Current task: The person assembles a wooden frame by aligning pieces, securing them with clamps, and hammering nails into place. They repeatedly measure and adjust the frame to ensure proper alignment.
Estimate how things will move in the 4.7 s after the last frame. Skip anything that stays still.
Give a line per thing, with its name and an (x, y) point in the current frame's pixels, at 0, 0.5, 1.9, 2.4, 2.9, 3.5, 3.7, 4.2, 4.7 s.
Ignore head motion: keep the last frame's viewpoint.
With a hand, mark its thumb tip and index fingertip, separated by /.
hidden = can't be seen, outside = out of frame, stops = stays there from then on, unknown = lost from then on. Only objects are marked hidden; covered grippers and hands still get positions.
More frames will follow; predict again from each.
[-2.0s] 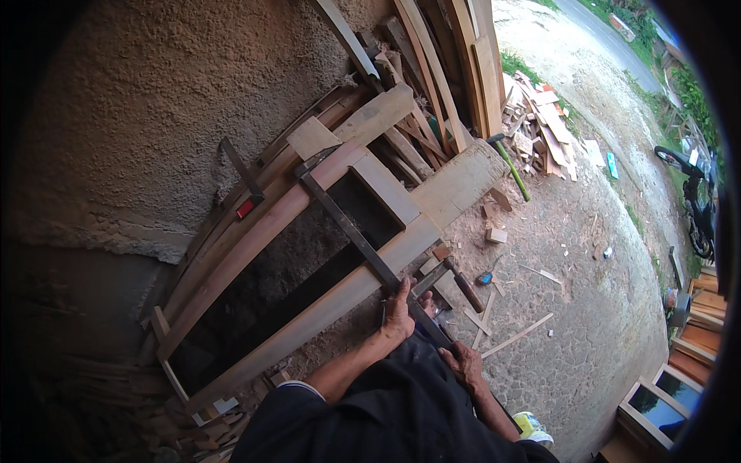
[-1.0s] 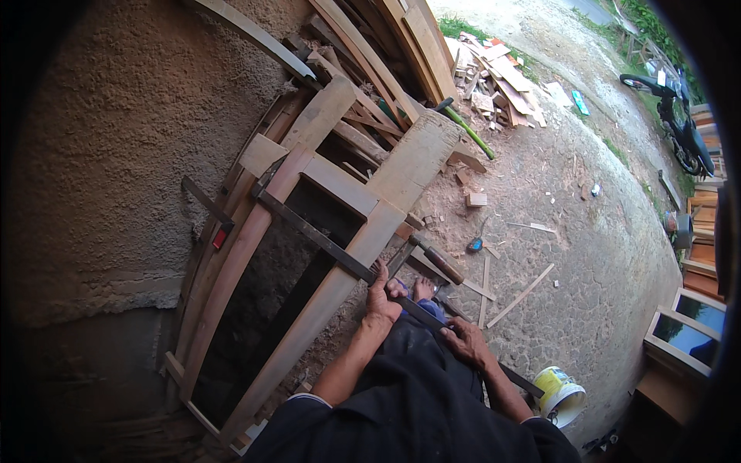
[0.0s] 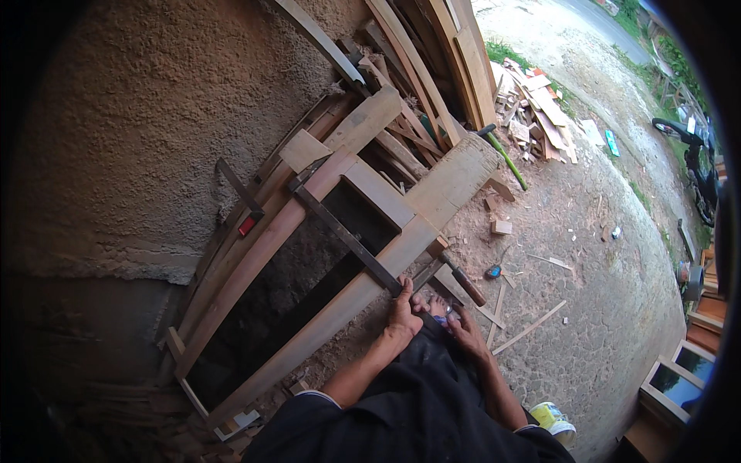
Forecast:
small brown wood block: (438, 247) (438, 247) (438, 247) (438, 247) (452, 263) (456, 263) (451, 259) (438, 249) (438, 249)
left hand: (406, 279)/(408, 274) (407, 277)/(409, 285) (398, 275)/(403, 299) (450, 279)/(434, 271) (462, 269)/(438, 257) (461, 269)/(441, 261) (460, 263)/(449, 253) (314, 168)/(305, 162) (314, 166)/(308, 161)
right hand: (452, 315)/(451, 313) (434, 333)/(442, 335) (470, 296)/(471, 292) (463, 300)/(471, 290) (464, 300)/(475, 291) (457, 286)/(464, 288) (459, 286)/(464, 284) (455, 288)/(465, 275) (452, 290)/(462, 279)

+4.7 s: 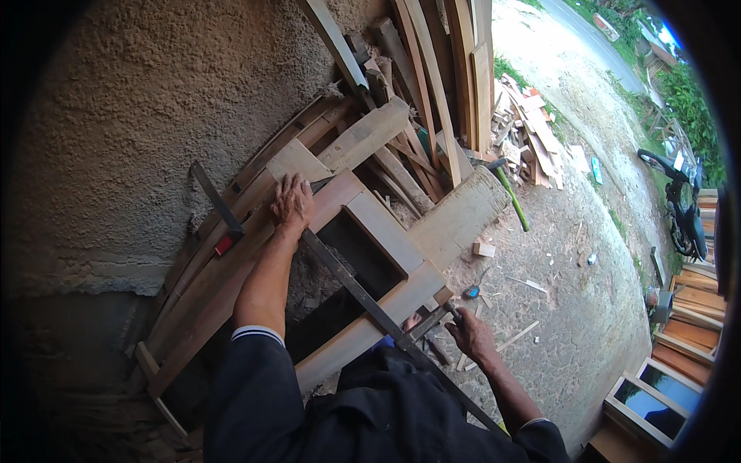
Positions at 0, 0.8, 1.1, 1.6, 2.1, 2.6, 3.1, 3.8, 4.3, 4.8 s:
right hand: (447, 328)/(456, 317) (450, 333)/(452, 324) (451, 327)/(464, 309) (451, 332)/(456, 323) (452, 336)/(453, 331) (451, 341)/(451, 338) (453, 337)/(456, 337) (454, 343)/(455, 343) (458, 328)/(459, 325) (448, 329)/(455, 322)

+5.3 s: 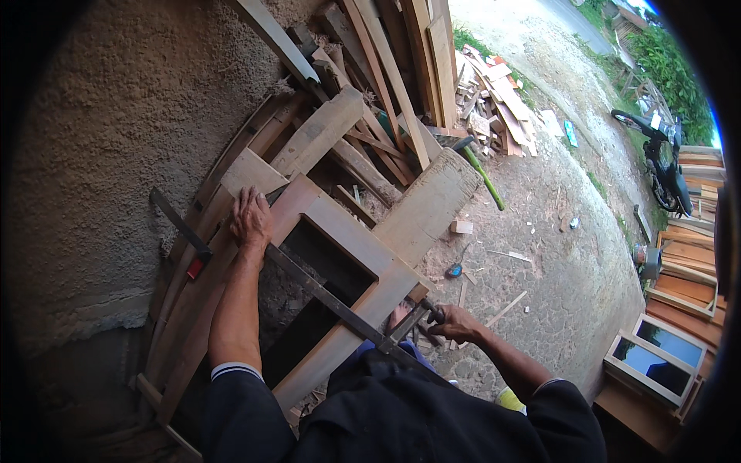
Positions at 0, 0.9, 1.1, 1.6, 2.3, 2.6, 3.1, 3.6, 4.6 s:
long metal bar clamp: (373, 335) (385, 328) (386, 329) (384, 325) (386, 328) (388, 328) (385, 328) (373, 326) (370, 319)
green-handled hammer: (480, 170) (449, 108) (346, 130) (287, 162) (278, 143) (288, 164) (351, 158) (437, 202) (439, 222)
left hand: (260, 195)/(251, 187) (271, 196)/(262, 190) (273, 196)/(261, 189) (275, 195)/(262, 189) (274, 195)/(261, 187) (274, 196)/(262, 189) (270, 196)/(260, 189) (263, 194)/(256, 188) (269, 191)/(261, 188)
right hand: (431, 327)/(435, 320) (461, 128)/(461, 126) (370, 133)/(364, 128) (300, 141)/(280, 143) (297, 146)/(283, 151) (299, 148)/(291, 155) (367, 175)/(365, 157) (436, 227)/(443, 206) (437, 317)/(438, 310)

